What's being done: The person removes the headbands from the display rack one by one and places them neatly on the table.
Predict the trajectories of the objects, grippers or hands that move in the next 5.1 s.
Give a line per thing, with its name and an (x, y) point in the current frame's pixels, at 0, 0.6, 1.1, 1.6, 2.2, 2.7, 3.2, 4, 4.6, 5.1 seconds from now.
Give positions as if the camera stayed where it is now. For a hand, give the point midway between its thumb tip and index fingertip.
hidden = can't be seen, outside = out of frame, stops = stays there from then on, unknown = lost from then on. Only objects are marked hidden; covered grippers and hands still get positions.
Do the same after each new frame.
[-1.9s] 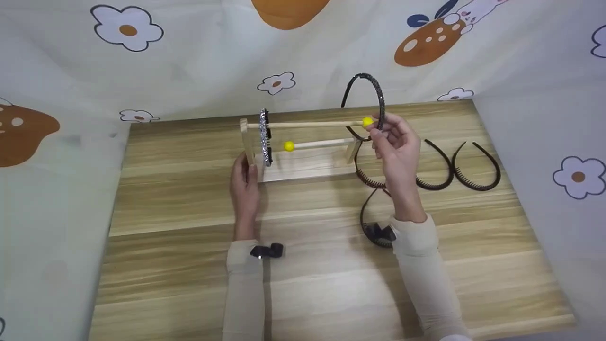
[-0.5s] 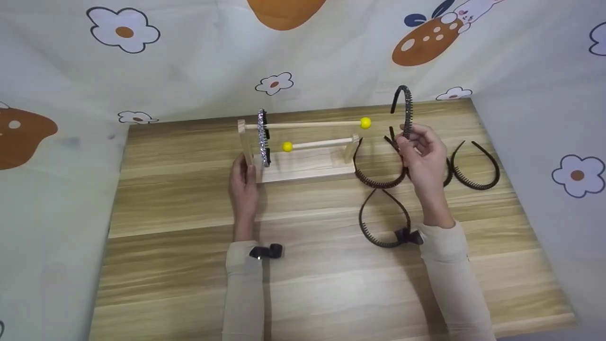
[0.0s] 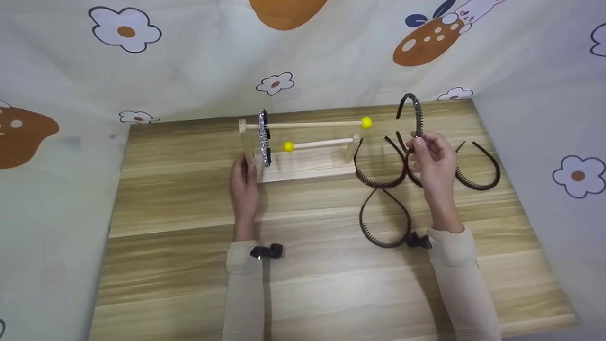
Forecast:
black toothed headband: (418, 110) (425, 117) (424, 129) (420, 157) (424, 184) (431, 197) (436, 215) (441, 235) (442, 247) (439, 247)
right hand: (410, 139) (422, 147) (427, 157) (430, 174) (435, 189) (441, 202) (448, 219) (453, 240) (453, 252) (450, 252)

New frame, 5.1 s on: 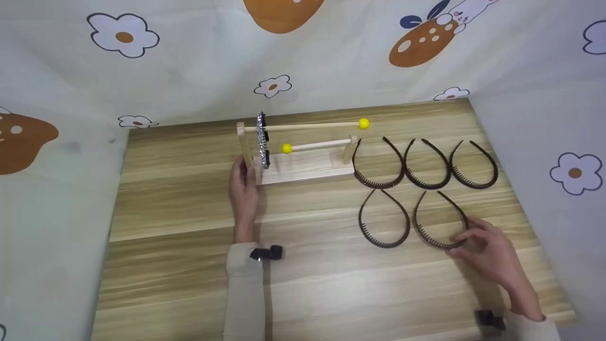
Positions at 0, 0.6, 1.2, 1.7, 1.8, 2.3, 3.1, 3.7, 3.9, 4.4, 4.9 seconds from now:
right hand: (449, 251) (447, 249) (445, 249) (444, 232) (442, 228) (417, 205) (357, 185) (328, 174) (317, 170) (295, 166) (275, 163)

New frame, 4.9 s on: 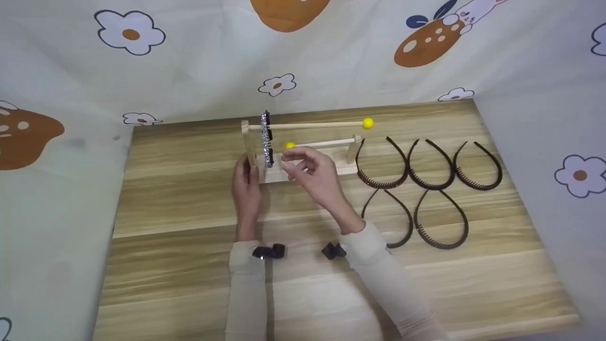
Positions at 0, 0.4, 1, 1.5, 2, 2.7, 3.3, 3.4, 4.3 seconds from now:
silver rhinestone headband: (266, 135) (266, 135) (265, 135) (267, 132) (276, 127) (291, 117) (305, 110) (309, 109) (332, 107)
right hand: (279, 162) (265, 155) (261, 157) (264, 156) (272, 152) (285, 146) (298, 142) (301, 142) (325, 142)

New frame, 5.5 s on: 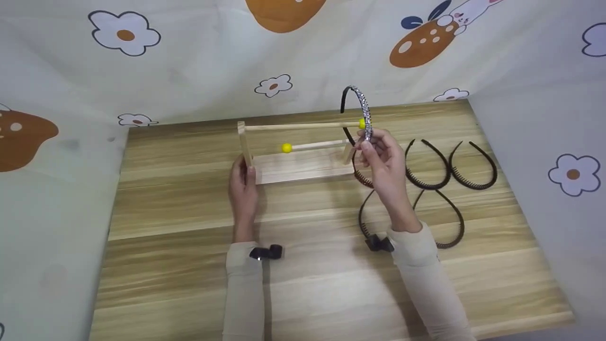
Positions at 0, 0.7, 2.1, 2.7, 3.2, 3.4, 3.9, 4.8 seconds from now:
silver rhinestone headband: (365, 105) (378, 105) (416, 126) (405, 162) (406, 191) (411, 197) (430, 217) (484, 238)
right hand: (356, 141) (370, 141) (416, 154) (421, 177) (422, 201) (429, 204) (450, 221) (502, 242)

